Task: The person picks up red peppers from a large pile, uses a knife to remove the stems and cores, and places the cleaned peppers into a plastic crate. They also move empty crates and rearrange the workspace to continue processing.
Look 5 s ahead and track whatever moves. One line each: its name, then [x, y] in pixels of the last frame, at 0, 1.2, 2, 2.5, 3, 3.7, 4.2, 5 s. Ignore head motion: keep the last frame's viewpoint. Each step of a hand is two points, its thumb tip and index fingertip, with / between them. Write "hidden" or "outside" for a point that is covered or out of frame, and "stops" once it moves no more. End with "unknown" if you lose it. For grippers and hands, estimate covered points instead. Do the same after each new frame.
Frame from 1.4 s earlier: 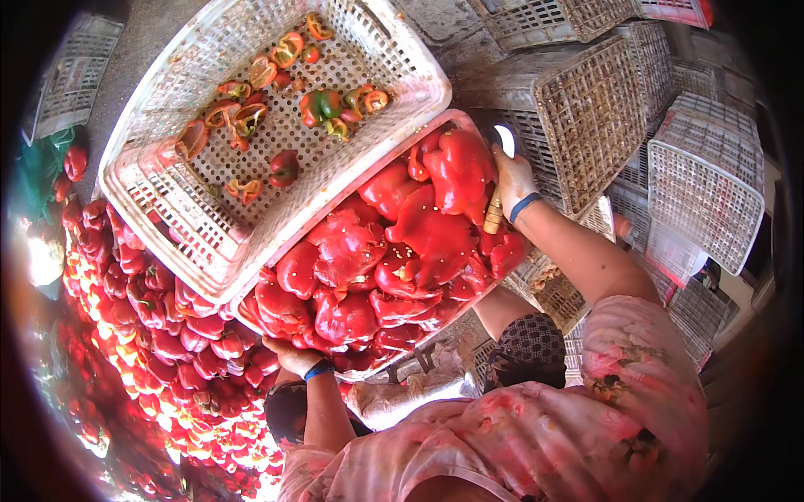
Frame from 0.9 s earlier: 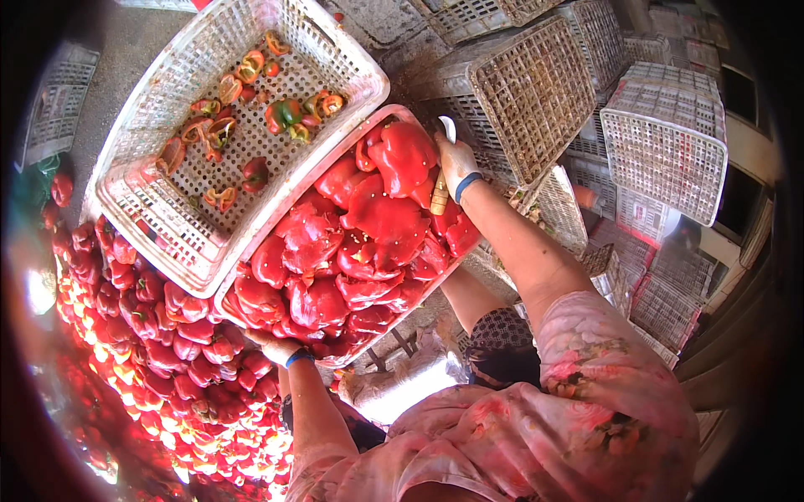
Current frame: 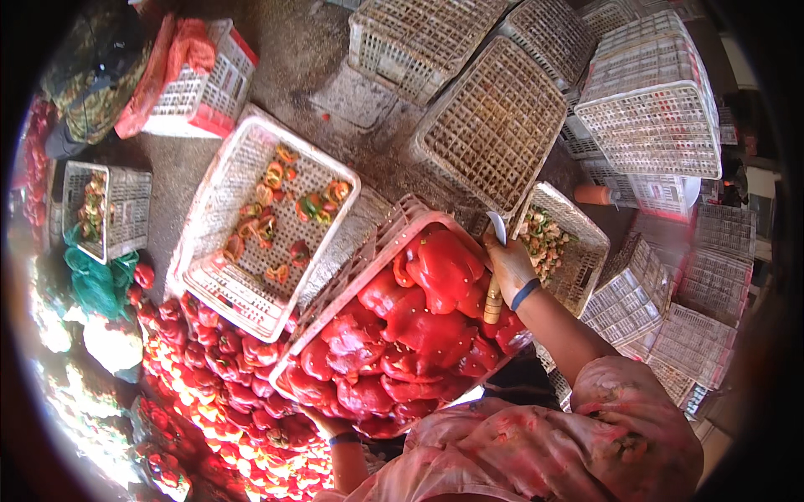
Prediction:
pink-rimmed crate full of cleaned red peppers: [400, 324] [485, 68] [467, 21] outside outside outside [449, 6] outside
curved knife with wooden handle: [495, 267] [508, 15] [562, 64] [550, 23] outside [544, 42] [547, 27] [547, 38]
left hand: [297, 407]/[316, 380] [350, 168]/[370, 157] [350, 44]/[367, 63] outside/[387, 14] outside outside outside outside
right hand: [485, 233]/[478, 245] outside/[503, 1] [554, 49]/[553, 55] outside/[543, 5] outside/[538, 1] outside/[550, 17] outside/[550, 2] outside

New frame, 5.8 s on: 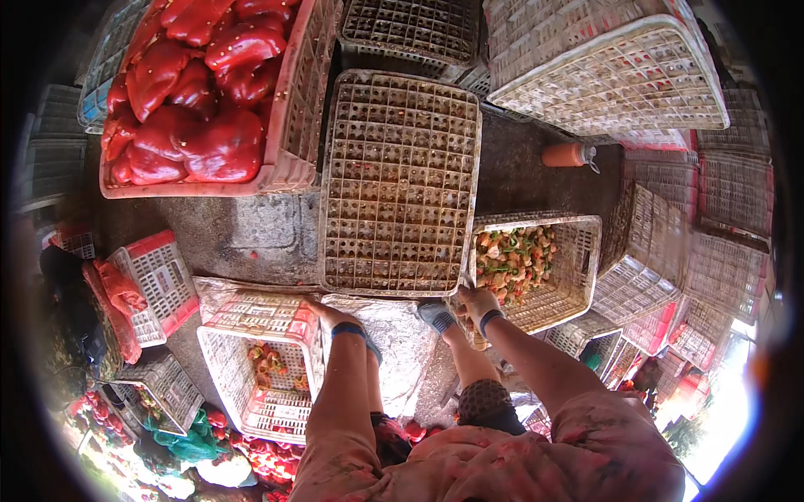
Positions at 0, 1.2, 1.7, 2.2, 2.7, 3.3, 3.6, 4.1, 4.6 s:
curved knife with wooden handle: [465, 291] hidden [669, 174] [646, 245] [713, 172] [658, 157] [664, 132] [644, 99] [645, 164]
empty stained white crate with faded pink corners: [603, 65] [670, 98] [662, 86] [636, 132] [604, 133] [552, 180] [545, 184] [531, 246] [498, 261]
white crate with bright red bands: hidden hidden hidden hidden hidden [669, 57] [664, 57] [624, 38] [607, 46]
left hand: [348, 320]/[323, 302] [365, 254]/[370, 258] [629, 104]/[586, 113] [585, 189]/[588, 176] [565, 202]/[555, 180] [514, 275]/[514, 231] [503, 280]/[507, 234] [481, 405]/[484, 348] [433, 406]/[439, 392]
right hand: [459, 285]/[457, 298] [710, 78]/[700, 56] [675, 181]/[675, 173] [653, 239]/[650, 232] [719, 143]/[711, 137] [658, 119]/[654, 118] [656, 94]/[648, 94] [650, 54]/[645, 59] [652, 120]/[644, 128]

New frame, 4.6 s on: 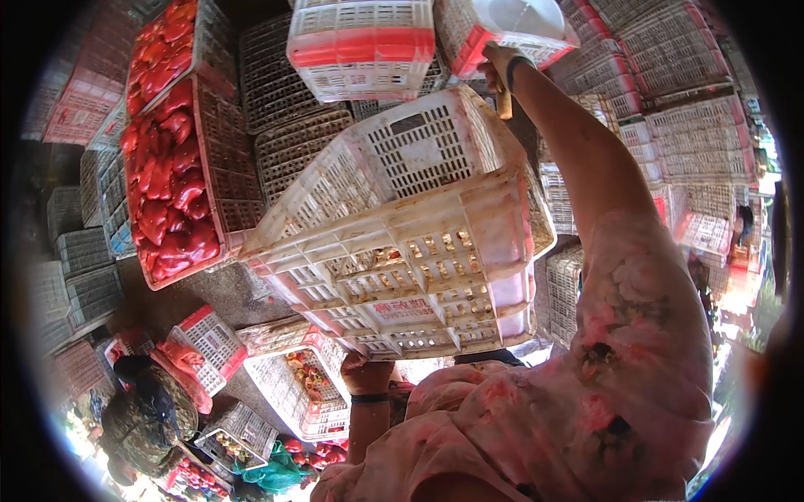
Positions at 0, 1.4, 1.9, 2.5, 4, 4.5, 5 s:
curved knife with wooden handle: [501, 88] [424, 307] [489, 226] hidden [465, 129] [462, 131] [498, 105]
empty stained white crate with faded pink corners: [402, 238] [390, 223] [355, 267] [306, 243] [310, 240] [307, 234] [309, 244]
orange water bottle with grey lid: [474, 125] [474, 125] [474, 125] [440, 135] [452, 117] [440, 123] [442, 125]
left hand: [360, 356]/[361, 345] [313, 322]/[315, 323] [270, 214]/[236, 199] [240, 156]/[217, 142] [241, 158]/[216, 134] [237, 158]/[213, 138] [227, 164]/[205, 145]
right hand: [481, 46]/[481, 57] [421, 308]/[437, 305] [484, 182]/[470, 188] [422, 164]/[420, 158] [458, 107]/[460, 108] [451, 122]/[454, 118] [494, 96]/[496, 95]

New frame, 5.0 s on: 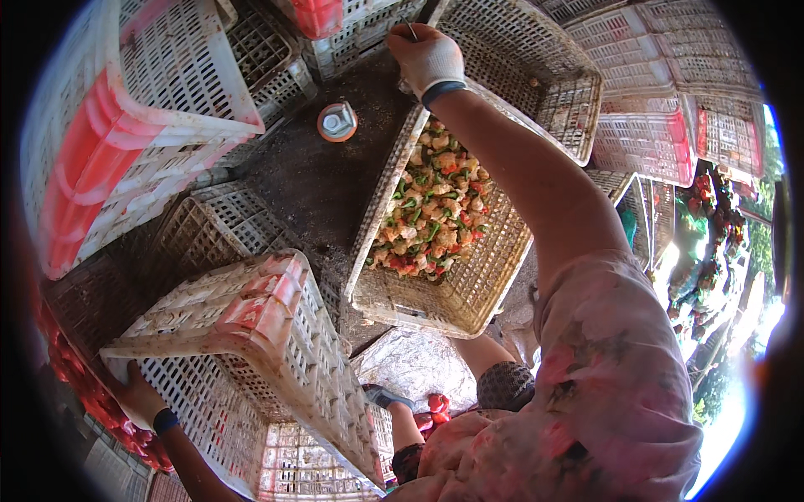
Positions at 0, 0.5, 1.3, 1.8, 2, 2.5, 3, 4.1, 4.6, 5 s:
curved knife with wooden handle: [410, 53] [474, 147] [531, 262] [444, 351] [434, 367] [435, 366] hidden [401, 410] [426, 445] [375, 310]
empty stained white crate with faded pink corners: [258, 376] [260, 383] [252, 382] [312, 406] [341, 414] stops
white crate of pepper stems and cores: [446, 213] [450, 209] [452, 236] [460, 300] stops
left hand: [125, 364]/[97, 360] [120, 363]/[93, 359] [118, 348]/[90, 353] unknown
right hand: [397, 42]/[399, 37] [567, 162]/[561, 146] [518, 214]/[514, 211] [437, 317]/[416, 333] [423, 336]/[413, 349] [415, 348]/[408, 353] [406, 364]/[405, 364] [376, 402]/[376, 417] [416, 456]/[408, 451] [380, 320]/[367, 301]

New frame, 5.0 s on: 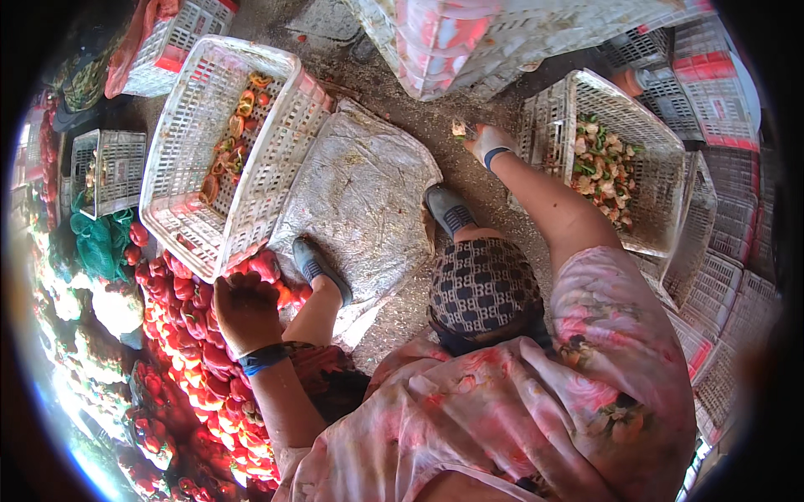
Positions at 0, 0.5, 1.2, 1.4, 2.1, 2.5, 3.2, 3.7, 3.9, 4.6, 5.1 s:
curved knife with wooden handle: [475, 136] [507, 142] [554, 154] [538, 163] [565, 107] [621, 16] [626, 22] [663, 100] [613, 120] [460, 182] [463, 182]
empty stained white crate with faded pink corners: [502, 31] [502, 31] [502, 31] [502, 31] [502, 31] outside outside [479, 80] [414, 171] [341, 187] [346, 171]
white crate of pepper stems and cores: [603, 163] [603, 163] [603, 163] [603, 163] [603, 204] stops
left hand: [217, 280]/[233, 284] [225, 273]/[242, 270] [210, 326]/[222, 323] [209, 326]/[222, 326] [204, 363]/[222, 360] [226, 292]/[242, 263] [373, 61]/[337, 47] [324, 236]/[310, 213] [316, 310]/[299, 289] [305, 293]/[305, 284] [236, 380]/[213, 374]
right hand: [466, 142]/[480, 126] [448, 137]/[454, 129] [543, 152]/[550, 129] [532, 166]/[538, 146] [545, 99]/[544, 97] outside/[616, 1] outside [657, 55]/[651, 62] [591, 86]/[614, 73] [436, 162]/[440, 163] [443, 165]/[446, 174]

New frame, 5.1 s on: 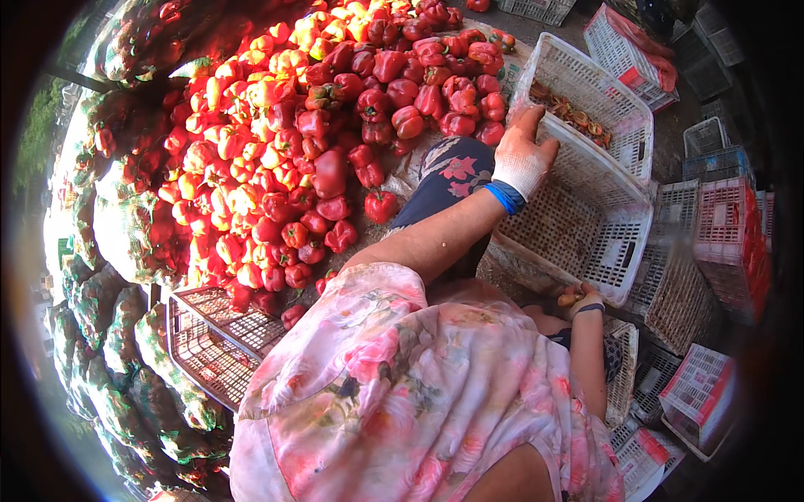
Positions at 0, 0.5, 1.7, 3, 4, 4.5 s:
curved knife with wooden handle: [575, 296] [622, 261] [620, 197] [629, 198] [635, 207] [634, 218]
empty stained white crate with faded pink corners: [572, 213] [572, 207] [603, 217] stops
red bell pepper with green stem: [314, 123] [314, 120] [647, 169] [636, 186] [648, 185] [645, 172]
left hand: [551, 140]/[536, 108] [334, 126]/[305, 119] [619, 145]/[618, 154] [616, 178]/[618, 187] [617, 176]/[621, 194] [615, 159]/[620, 176]
right hand: [587, 281]/[579, 284] [631, 269]/[624, 264] [617, 198]/[620, 212] [621, 187]/[617, 186] [630, 190]/[630, 189] [620, 198]/[643, 185]

